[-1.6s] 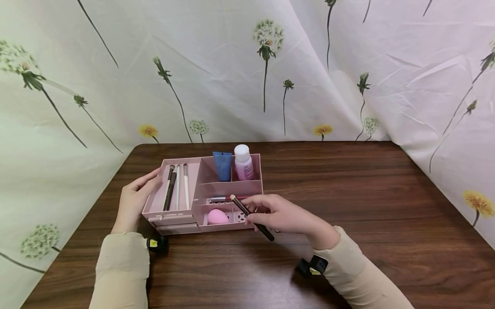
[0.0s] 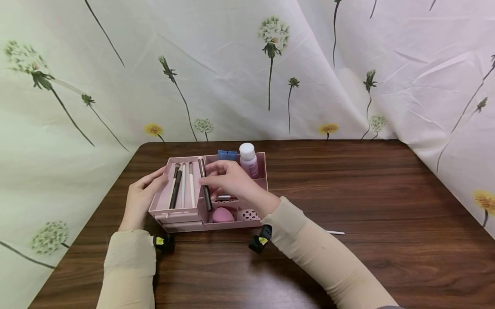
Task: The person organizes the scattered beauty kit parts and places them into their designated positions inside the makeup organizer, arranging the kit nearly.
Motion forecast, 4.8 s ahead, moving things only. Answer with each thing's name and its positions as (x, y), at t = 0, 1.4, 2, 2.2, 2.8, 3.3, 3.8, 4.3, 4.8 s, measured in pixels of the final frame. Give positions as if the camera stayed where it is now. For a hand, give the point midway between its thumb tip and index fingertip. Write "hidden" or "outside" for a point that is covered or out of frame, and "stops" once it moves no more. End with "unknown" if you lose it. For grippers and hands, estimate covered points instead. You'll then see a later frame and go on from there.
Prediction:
dark brown makeup brush: (205, 184) (195, 179) (196, 185) stops
right hand: (191, 175) (183, 173) (185, 173) (186, 175) (197, 188) (212, 195) (234, 197) (257, 202) (278, 196)

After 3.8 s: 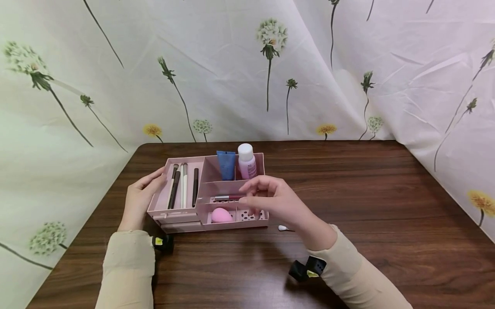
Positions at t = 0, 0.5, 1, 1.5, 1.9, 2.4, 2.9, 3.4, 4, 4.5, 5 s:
right hand: (232, 197) (255, 202) (277, 196) (284, 199) (287, 206) (288, 216) (289, 226) (290, 228) (291, 229) (291, 226) (286, 220)

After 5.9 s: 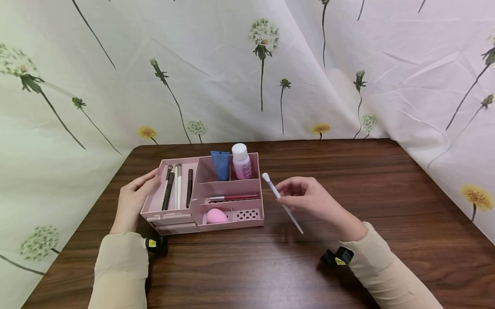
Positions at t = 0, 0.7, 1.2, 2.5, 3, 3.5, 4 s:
white makeup brush with lilac neck: (283, 203) (256, 194) (233, 195) (191, 178) (184, 174) (184, 176) (185, 178)
right hand: (267, 196) (242, 185) (219, 185) (177, 165) (170, 161) (171, 165) (170, 168)

